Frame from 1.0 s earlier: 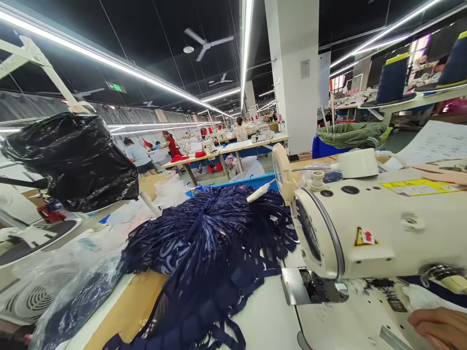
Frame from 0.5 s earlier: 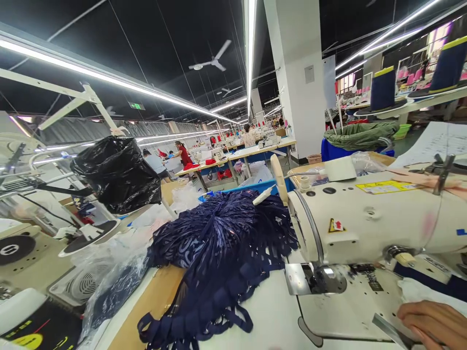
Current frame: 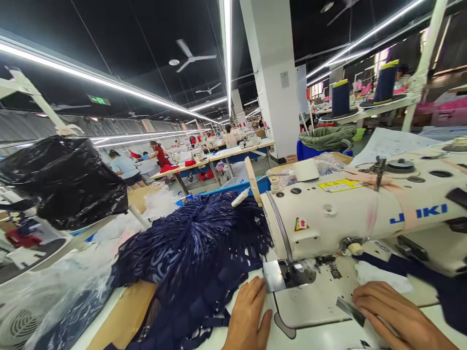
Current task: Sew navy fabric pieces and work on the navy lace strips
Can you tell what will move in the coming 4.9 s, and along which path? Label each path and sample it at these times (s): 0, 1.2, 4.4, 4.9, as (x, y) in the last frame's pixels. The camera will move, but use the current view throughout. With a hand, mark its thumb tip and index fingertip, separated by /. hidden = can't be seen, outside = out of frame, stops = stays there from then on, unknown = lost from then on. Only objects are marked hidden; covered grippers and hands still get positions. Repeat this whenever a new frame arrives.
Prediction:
small navy fabric piece: hidden hidden outside (414, 278)
left hand: (266, 313)/(269, 287) (276, 304)/(285, 279) unknown

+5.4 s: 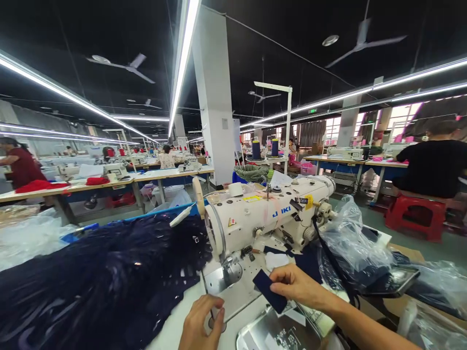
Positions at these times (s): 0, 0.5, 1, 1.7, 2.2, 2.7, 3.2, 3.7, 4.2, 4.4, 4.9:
small navy fabric piece: (269, 291) (235, 328) (236, 309) (230, 288) (245, 293) (233, 279) stops
left hand: (222, 310)/(223, 310) (219, 320)/(222, 320) (213, 316)/(220, 311) (203, 305)/(210, 299) (237, 307)/(248, 291) (219, 292)/(224, 282) (219, 292)/(222, 279) (216, 298)/(222, 284) (221, 308)/(226, 285) (223, 315)/(228, 285) (225, 322)/(232, 285)
right hand: (268, 289)/(277, 296) (235, 326)/(242, 336) (243, 305)/(238, 315) (240, 295)/(233, 299) (256, 287)/(252, 299) (247, 277)/(244, 285) (244, 276)/(238, 279) (244, 276)/(238, 282) (245, 277)/(240, 286) (245, 277)/(237, 283) (242, 277)/(236, 281)

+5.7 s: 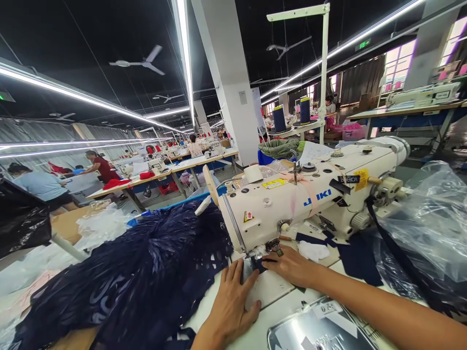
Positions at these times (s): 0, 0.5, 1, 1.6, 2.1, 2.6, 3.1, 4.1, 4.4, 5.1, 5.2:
small navy fabric piece: (257, 263) (258, 264) (258, 265) (258, 265) (259, 265) (260, 265) (260, 265) (284, 335) outside outside outside
metal thread snips: (300, 288) (300, 288) (300, 288) (300, 288) (300, 288) (300, 288) (300, 288) (300, 288) (296, 287) (288, 287) (288, 288)
left hand: (256, 306)/(258, 273) (254, 302)/(255, 275) (250, 295)/(251, 284) (250, 296)/(251, 286) (248, 295)/(251, 287) (247, 295)/(250, 286) (247, 294)/(251, 287) (264, 322)/(279, 319) (246, 333)/(254, 315) (235, 344)/(239, 348) (234, 346)/outside
right hand: (270, 266)/(261, 266) (271, 264)/(262, 265) (272, 262)/(262, 262) (274, 260)/(258, 260) (272, 258)/(260, 258) (270, 258)/(260, 258) (274, 255)/(268, 258) (292, 343)/(287, 343) (290, 293)/(290, 297) (295, 283)/(294, 287) (294, 283)/(294, 285)

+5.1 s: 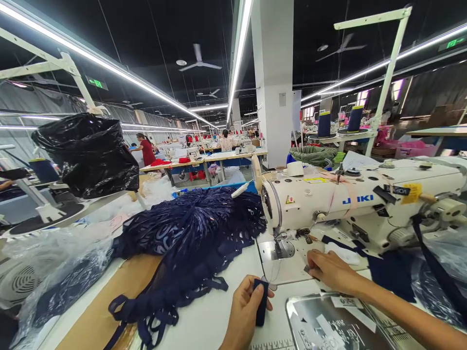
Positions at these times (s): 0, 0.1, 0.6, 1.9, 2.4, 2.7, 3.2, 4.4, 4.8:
small navy fabric piece: (260, 301) (260, 301) (256, 304) (230, 289) (248, 290) (264, 285) (271, 287) (265, 290) (265, 299)
metal thread snips: (309, 269) (308, 270) (267, 281) (295, 273) stops
left hand: (266, 281)/(266, 290) (265, 282)/(265, 292) (261, 285)/(260, 295) (221, 281)/(227, 271) (233, 280)/(236, 280) (247, 285)/(247, 294) (253, 289)/(254, 299) (257, 298)/(261, 295) (252, 291)/(255, 300)
right hand: (315, 269)/(314, 272) (314, 269)/(314, 270) (273, 285)/(279, 287) (252, 299)/(249, 297) (259, 297)/(262, 305) (273, 282)/(277, 289) (277, 280)/(283, 284) (290, 307)/(280, 303) (281, 339)/(274, 314)

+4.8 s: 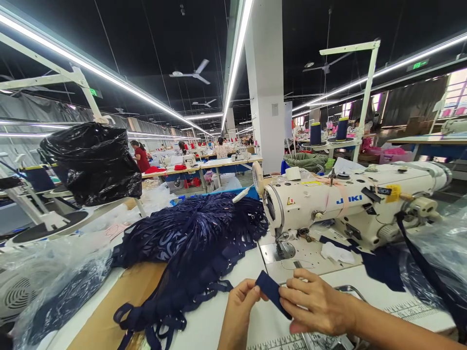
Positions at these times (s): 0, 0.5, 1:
right hand: (292, 327)/(283, 307) (274, 295)/(281, 301) (272, 288)/(279, 299)

